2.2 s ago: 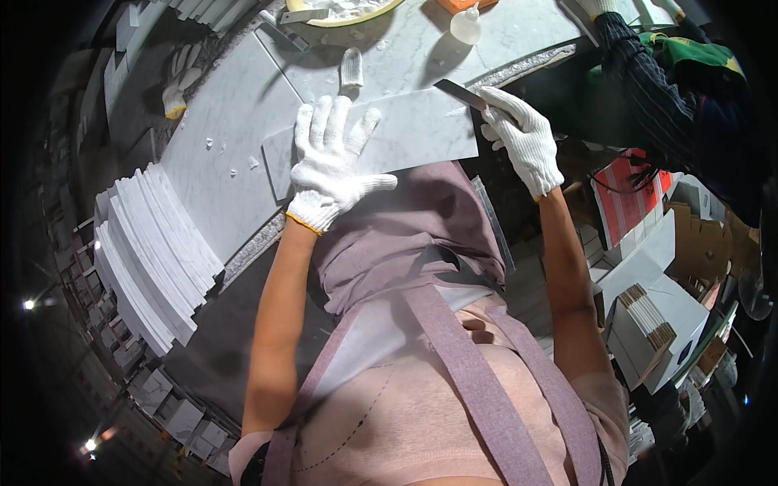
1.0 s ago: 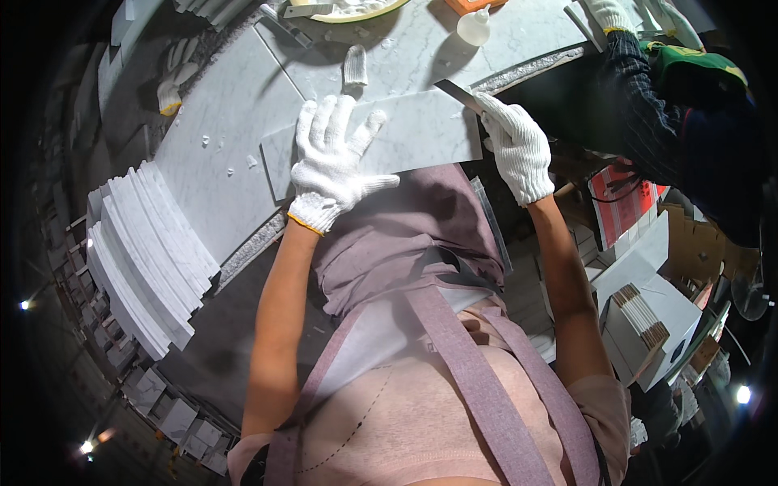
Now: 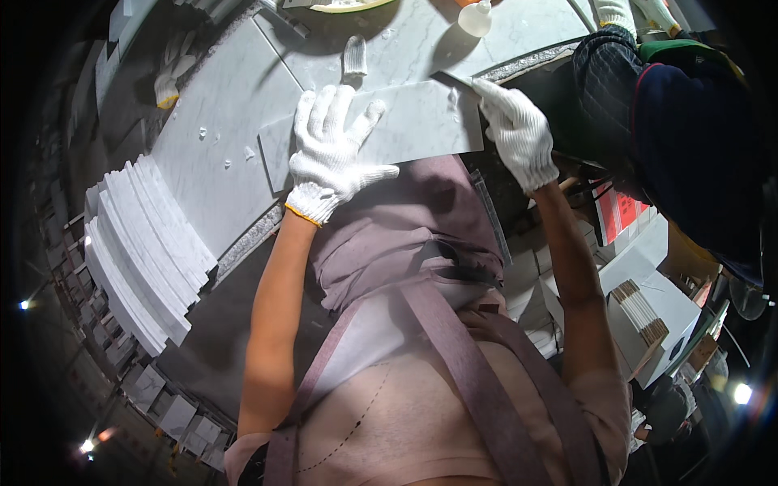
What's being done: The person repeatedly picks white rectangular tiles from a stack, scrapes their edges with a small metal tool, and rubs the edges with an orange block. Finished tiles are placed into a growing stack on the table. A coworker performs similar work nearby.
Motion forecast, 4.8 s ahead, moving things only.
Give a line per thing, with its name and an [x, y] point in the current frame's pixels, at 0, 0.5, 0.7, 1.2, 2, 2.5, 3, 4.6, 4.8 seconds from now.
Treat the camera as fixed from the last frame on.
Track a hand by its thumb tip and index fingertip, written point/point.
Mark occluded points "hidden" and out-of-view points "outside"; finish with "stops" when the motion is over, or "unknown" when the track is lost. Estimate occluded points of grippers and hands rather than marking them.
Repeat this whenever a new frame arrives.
white rectangular marble tile: [372, 129] [369, 131] [368, 130] [369, 130] [369, 130] [355, 136] [347, 141] [347, 135] [348, 133]
small flat metal scraper blade: [456, 83] [511, 101] [495, 93] [521, 114] [507, 165] [498, 123] [477, 119] [444, 90] [444, 89]
left hand: [388, 172]/[381, 105] [391, 173]/[383, 104] [390, 171]/[384, 103] [390, 173]/[385, 101] [388, 159]/[390, 98] [379, 158]/[403, 105] [366, 156]/[397, 113] [363, 166]/[392, 127] [366, 161]/[395, 120]
right hand: [487, 109]/[474, 88] [530, 122]/[529, 101] [502, 118]/[507, 101] [515, 141]/[505, 137] [507, 177]/[506, 182] [500, 153]/[496, 139] [478, 145]/[471, 142] [447, 120]/[443, 104] [448, 116]/[442, 101]

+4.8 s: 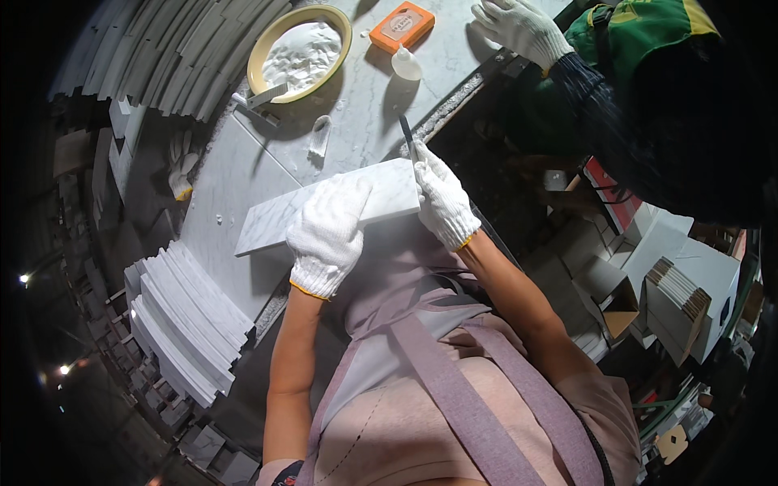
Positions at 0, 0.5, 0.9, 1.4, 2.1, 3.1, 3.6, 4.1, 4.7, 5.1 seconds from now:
white rectangular marble tile: [329, 203] [328, 203] [327, 201] [327, 200] [326, 201] [329, 205] [331, 208] [325, 208] [328, 200] [315, 194]
small flat metal scraper blade: [408, 136] [407, 137] [409, 135] [409, 134] [407, 144] [415, 147] [406, 146] [399, 141] [426, 172] [453, 190]
left hand: [351, 222]/[365, 182] [350, 217]/[362, 181] [349, 216]/[362, 180] [351, 214]/[361, 178] [350, 216]/[361, 180] [351, 220]/[363, 184] [351, 224]/[357, 191] [347, 221]/[357, 193] [342, 212]/[352, 189] [328, 193]/[334, 182]
right hand: [417, 162]/[412, 146] [414, 165]/[410, 148] [416, 166]/[409, 151] [420, 159]/[410, 148] [421, 175]/[414, 158] [427, 174]/[421, 156] [407, 163]/[400, 146] [408, 166]/[401, 148] [445, 193]/[432, 174] [468, 219]/[450, 217]

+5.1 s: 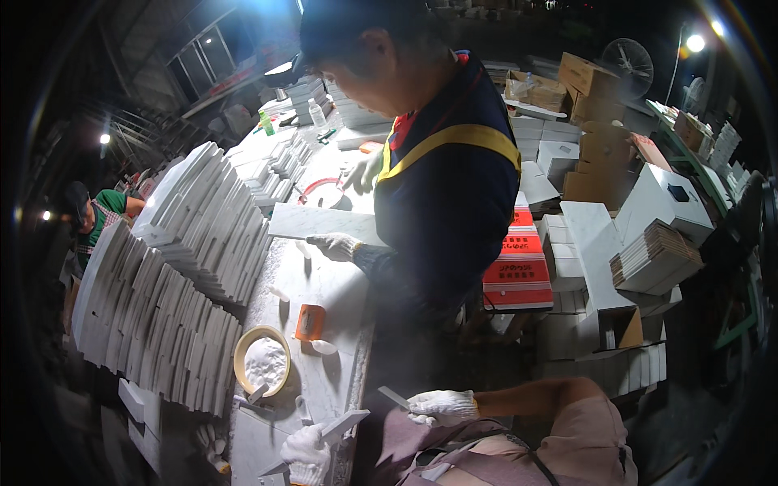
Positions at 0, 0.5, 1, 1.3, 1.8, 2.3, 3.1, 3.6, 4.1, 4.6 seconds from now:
white rectangular marble tile: [317, 441] [315, 434] [319, 433] [318, 433] [320, 432] [320, 432] [295, 458] [327, 475] [319, 479] outside
small flat metal scraper blade: [394, 397] [403, 382] [388, 377] [346, 389] [353, 408] [362, 414] [356, 391] [352, 404] [339, 427] [341, 452]
left hand: [325, 438]/[324, 430] [334, 419]/[321, 417] [327, 403]/[322, 411] [323, 404]/[327, 408] [323, 400]/[324, 405] [320, 401]/[325, 404] [288, 435]/[281, 435] [355, 472]/[342, 465] [355, 458]/[336, 456] [347, 452]/[355, 454]
right hand: [414, 406]/[405, 412] [410, 398]/[408, 398] [404, 382]/[400, 373] [368, 380]/[351, 379] [382, 395]/[359, 405] [386, 406]/[372, 409] [373, 399]/[368, 382] [367, 411]/[362, 396] [358, 429]/[348, 415] [360, 451]/[345, 433]

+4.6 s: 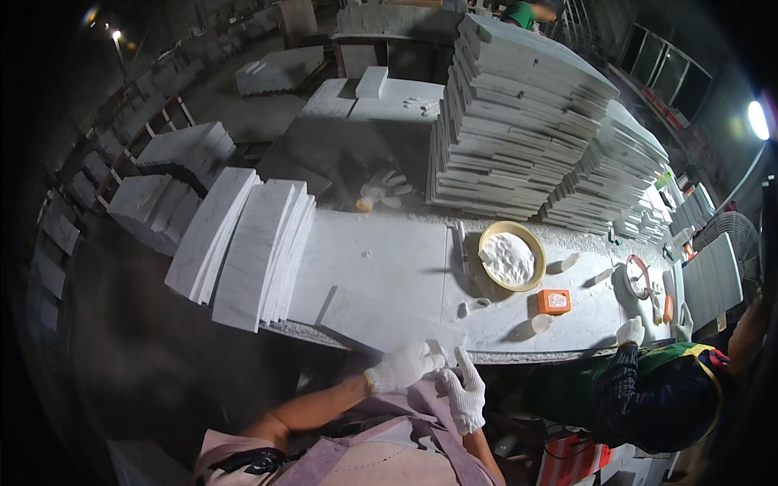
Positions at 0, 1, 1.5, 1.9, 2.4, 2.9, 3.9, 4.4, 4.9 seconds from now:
white rectangular marble tile: [389, 329] [389, 329] [389, 329] [394, 328] [396, 329] [397, 331] [439, 335] stops
small flat metal scraper blade: [438, 352] [436, 365] [416, 373] [508, 328] [509, 273] [502, 274] stops
orange sanding block: [554, 301] [554, 301] [554, 301] [554, 301] [554, 301] [554, 301] [545, 390] [482, 391] [473, 401]
left hand: [441, 360]/[431, 363] [414, 358]/[415, 351] [407, 364]/[408, 364] [401, 344]/[397, 324] [416, 385]/[429, 368] [411, 363]/[432, 332] [441, 366]/[475, 355] [466, 349]/[470, 333] [465, 336]/[466, 329]
right hand: [444, 373]/[457, 352] [440, 382]/[438, 381] [427, 381]/[424, 379] [523, 343]/[523, 335] [517, 279]/[518, 272] [578, 305]/[585, 285] [538, 395]/[540, 389] [484, 392]/[489, 383] [471, 396]/[482, 391]

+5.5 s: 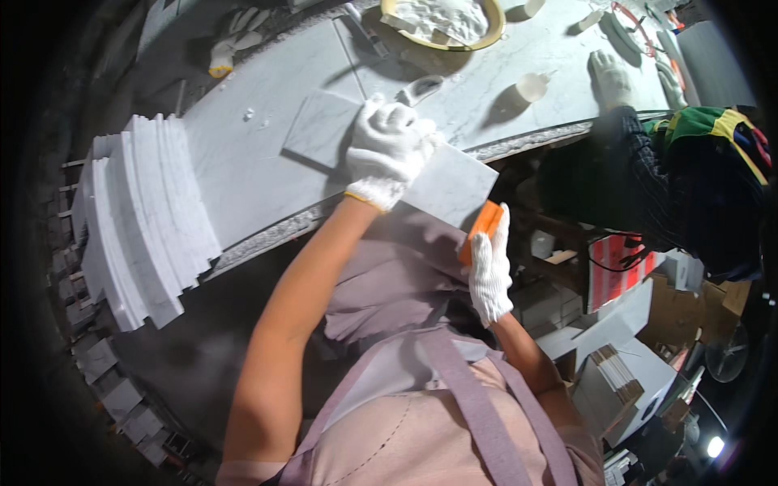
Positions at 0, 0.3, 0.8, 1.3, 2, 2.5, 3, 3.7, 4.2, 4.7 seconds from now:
white rectangular marble tile: [391, 156] [391, 156] [387, 156] [388, 156] [390, 157] [393, 159] [393, 159] [375, 159] [382, 145] [403, 150]
orange sanding block: [481, 232] [485, 226] [484, 230] [501, 199] [482, 232] [482, 223] [501, 259] [439, 148] [303, 50] [303, 50]
left hand: [431, 137]/[426, 134] [432, 135]/[427, 132] [432, 134]/[426, 120] [430, 133]/[426, 123] [427, 135]/[427, 133] [428, 131]/[425, 133] [422, 136]/[422, 133] [450, 276]/[453, 258] [401, 273]/[401, 257] [408, 259]/[407, 247]
right hand: [476, 224]/[508, 199] [482, 221]/[509, 196] [478, 224]/[507, 202] [497, 215]/[513, 196] [481, 215]/[509, 190] [478, 223]/[507, 197] [498, 262]/[517, 234] [434, 183]/[452, 122] [402, 226]/[383, 177] [488, 194]/[482, 182]

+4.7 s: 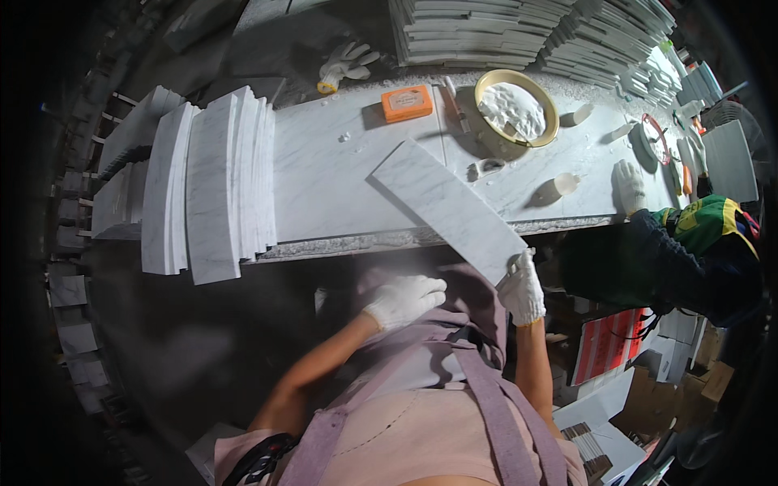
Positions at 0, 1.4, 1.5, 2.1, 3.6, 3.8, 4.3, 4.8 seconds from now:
left hand: [441, 297]/[439, 289] [435, 248]/[437, 217] [437, 245]/[439, 214] [437, 236]/[441, 203] [434, 293]/[434, 286] [436, 305]/[434, 297] [434, 307]/[423, 302] [432, 304]/[420, 297]
right hand: [512, 262]/[509, 251] [512, 263]/[509, 266] [512, 264]/[507, 266] [540, 262]/[523, 247] [506, 276]/[492, 269] [496, 271]/[474, 275] [482, 289]/[473, 290] [485, 273]/[473, 280]

